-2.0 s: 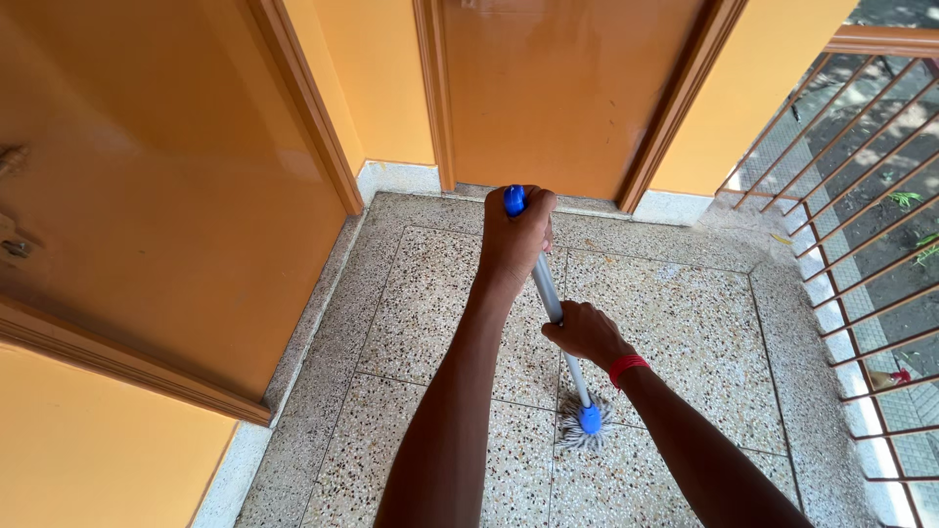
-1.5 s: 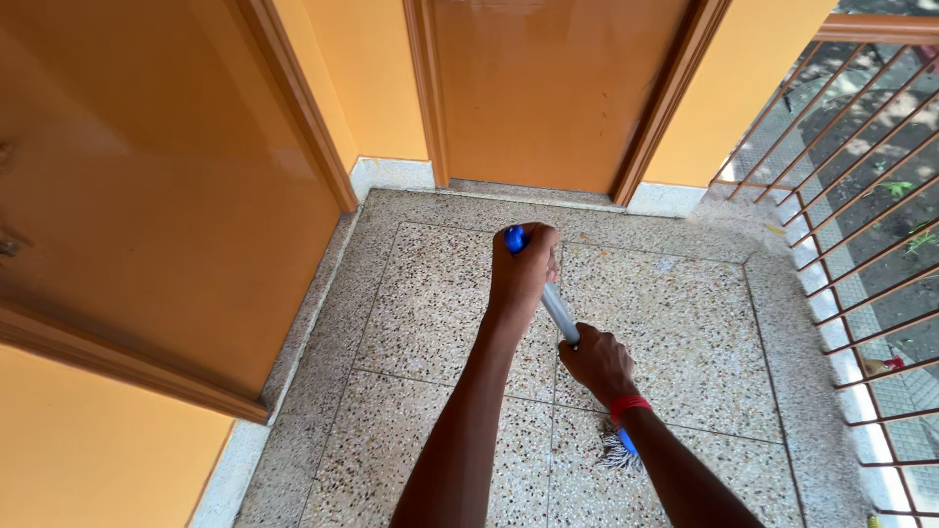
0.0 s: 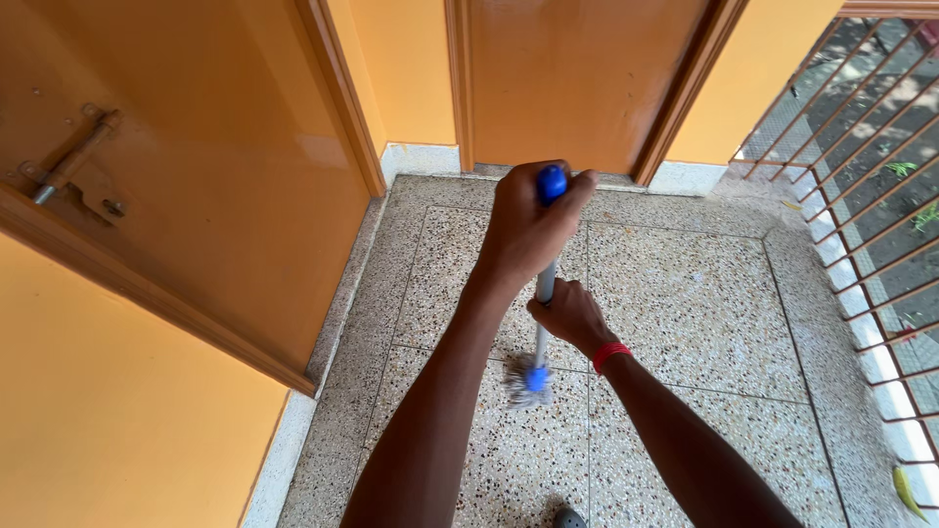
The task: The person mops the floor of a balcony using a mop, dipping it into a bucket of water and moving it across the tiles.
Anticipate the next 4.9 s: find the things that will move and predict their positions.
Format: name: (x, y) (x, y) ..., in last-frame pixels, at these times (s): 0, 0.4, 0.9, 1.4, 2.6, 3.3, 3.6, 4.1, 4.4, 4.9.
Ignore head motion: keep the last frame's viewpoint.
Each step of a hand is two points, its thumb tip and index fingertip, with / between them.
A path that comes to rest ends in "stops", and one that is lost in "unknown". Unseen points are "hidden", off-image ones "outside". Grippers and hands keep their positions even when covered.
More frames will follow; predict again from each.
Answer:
string mop with grey pole and blue ends: (544, 290) (594, 327) (633, 334) (669, 327) (783, 404) (648, 321) (583, 344) (485, 384) (452, 401) (466, 391)
left hand: (591, 177)/(564, 211) (581, 255)/(568, 284) (632, 255)/(621, 284) (670, 224)/(665, 257) (786, 365)/(778, 388) (765, 261)/(731, 298) (774, 286)/(733, 314) (636, 395)/(611, 397) (594, 377)/(573, 381) (620, 370)/(592, 382)
right hand: (535, 303)/(546, 314) (592, 339)/(599, 337) (624, 342)/(628, 344) (642, 341)/(643, 333) (753, 404)/(753, 412) (610, 343)/(617, 345) (537, 342)/(544, 352) (445, 381)/(444, 382) (415, 410)/(414, 411) (430, 392)/(431, 393)

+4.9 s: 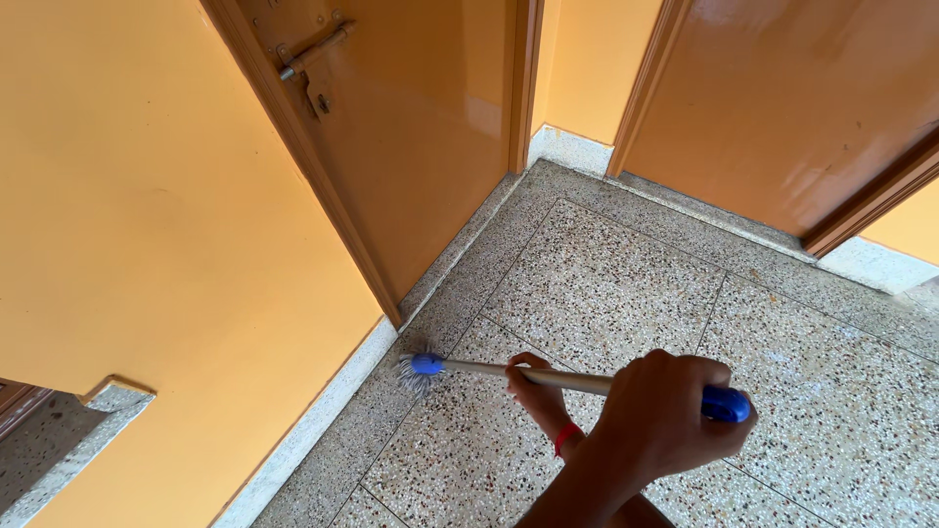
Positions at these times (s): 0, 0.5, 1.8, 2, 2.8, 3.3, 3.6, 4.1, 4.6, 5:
string mop with grey pole and blue ends: (552, 378) (597, 360) (514, 355) (528, 350) (501, 435) (552, 391) (609, 364) (682, 366) (661, 377) (700, 334)
left hand: (750, 420)/(709, 420) (754, 429)/(722, 438) (671, 408)/(633, 418) (655, 434)/(629, 433) (716, 438)/(676, 445) (779, 387)/(731, 402) (843, 416)/(791, 425) (761, 296)/(741, 326) (683, 288)/(665, 324) (852, 257)/(802, 295)
right hand: (508, 369)/(507, 370) (561, 343)/(565, 349) (484, 337)/(483, 338) (493, 328)/(492, 328) (466, 437)/(460, 434) (510, 401)/(502, 393) (571, 359)/(569, 355) (662, 373)/(671, 373) (646, 384)/(656, 395) (632, 344)/(637, 353)

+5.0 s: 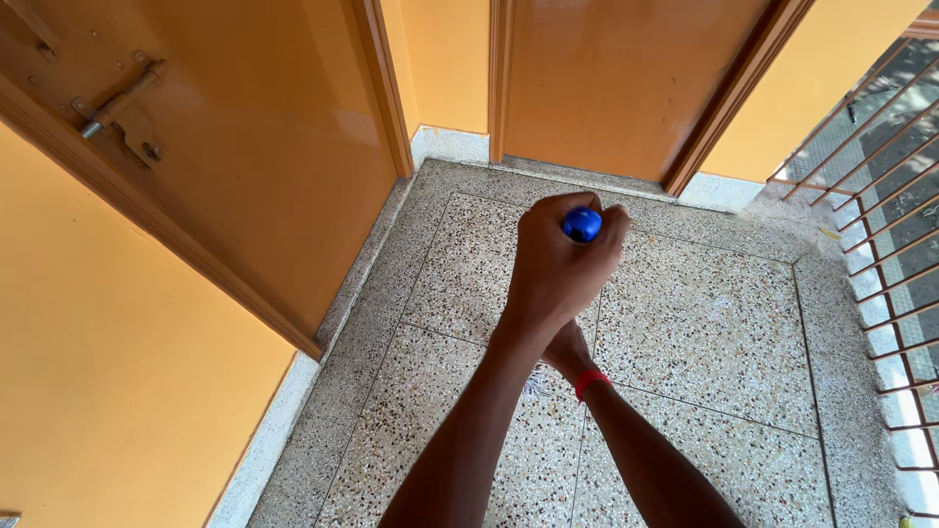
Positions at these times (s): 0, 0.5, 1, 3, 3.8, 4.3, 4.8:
string mop with grey pole and blue ends: (562, 301) (640, 336) (736, 369) outside outside outside outside
left hand: (619, 214)/(592, 255) (676, 210)/(658, 244) (807, 254)/(787, 288) unknown
right hand: (526, 321)/(534, 328) (617, 353)/(623, 354) (698, 379)/(703, 384) outside outside outside outside

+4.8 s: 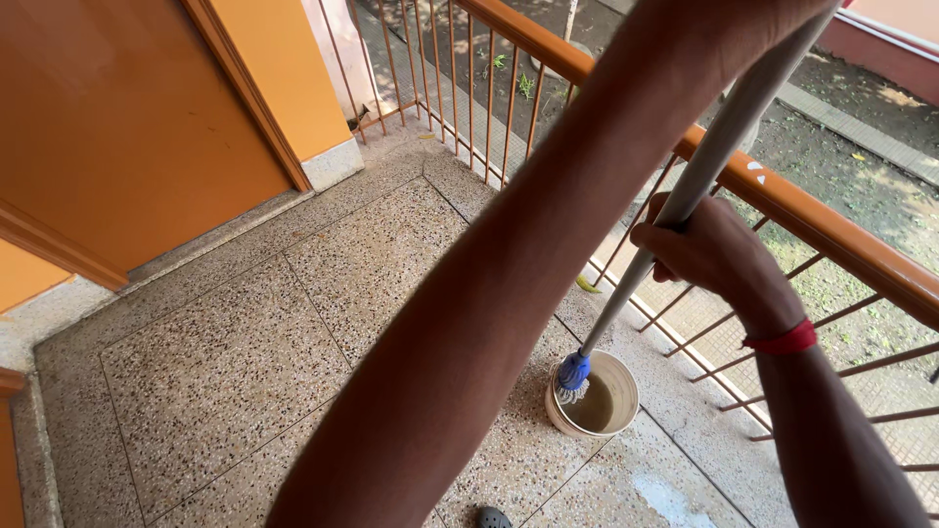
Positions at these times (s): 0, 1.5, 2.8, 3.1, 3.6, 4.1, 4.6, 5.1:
string mop with grey pole and blue ends: (678, 208) (239, 390) outside outside outside outside (99, 449) (299, 367)
right hand: (637, 234)/(652, 247) (240, 436)/(243, 413) outside outside outside outside/(35, 526) (165, 475)/(186, 466) (333, 366)/(349, 357)

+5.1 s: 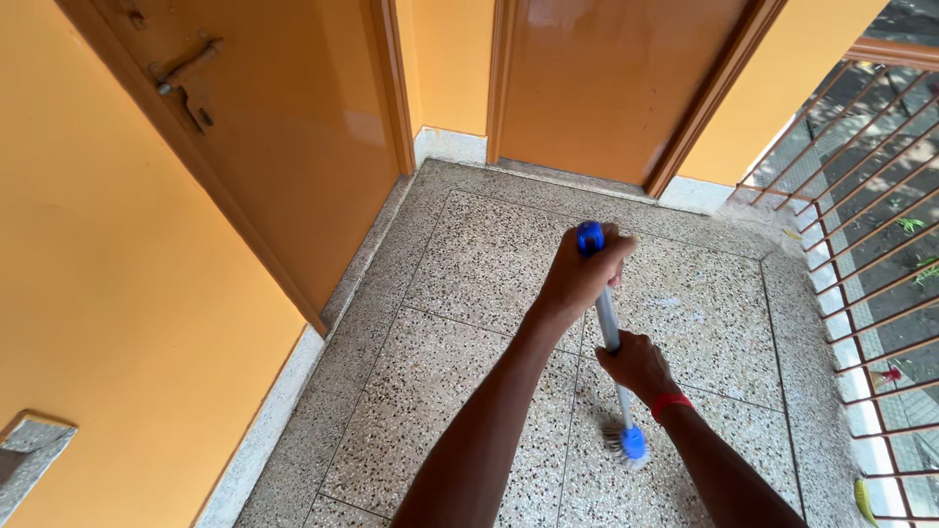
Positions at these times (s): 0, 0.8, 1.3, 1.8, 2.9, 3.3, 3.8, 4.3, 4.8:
string mop with grey pole and blue ends: (610, 334) (515, 306) (396, 344) (513, 328) (503, 335) (422, 332) (466, 315) (463, 313) (379, 346)
left hand: (633, 243)/(614, 264) (565, 224)/(544, 249) (510, 243)/(495, 268) (601, 200)/(570, 228) (549, 239)/(519, 265) (505, 236)/(484, 263) (525, 179)/(497, 213) (455, 251)/(429, 274) (438, 272)/(420, 274)
right hand: (598, 350)/(611, 355) (499, 310)/(510, 316) (389, 355)/(394, 364) (496, 341)/(508, 345) (495, 343)/(510, 344) (406, 352)/(419, 353) (462, 331)/(474, 338) (472, 322)/(482, 322) (353, 384)/(365, 374)

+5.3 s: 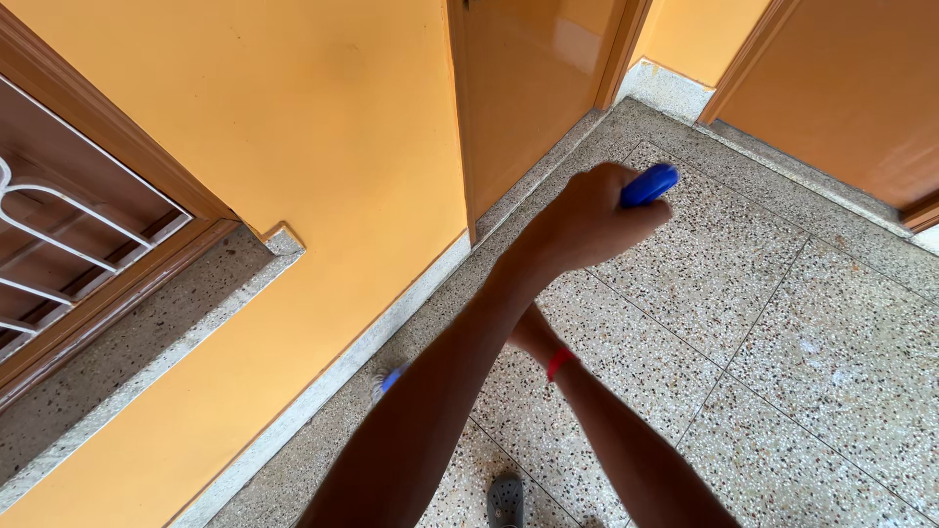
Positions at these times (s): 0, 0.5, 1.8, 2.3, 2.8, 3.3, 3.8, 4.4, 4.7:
string mop with grey pole and blue ends: (514, 293) (625, 263) (460, 285) (487, 238) (486, 245) (413, 336) (461, 266) (613, 244) (690, 289)
left hand: (664, 220)/(632, 236) (752, 167)/(703, 185) (550, 179)/(532, 203) (551, 120)/(523, 159) (531, 168)/(516, 173) (543, 245)/(521, 257) (543, 163)/(520, 197) (678, 78)/(648, 126) (742, 137)/(715, 167)
right hand: (480, 313)/(484, 304) (601, 276)/(611, 280) (431, 316)/(435, 298) (473, 247)/(484, 248) (459, 265)/(464, 246) (404, 348)/(415, 352) (421, 306)/(427, 291) (593, 265)/(601, 267) (666, 306)/(673, 296)

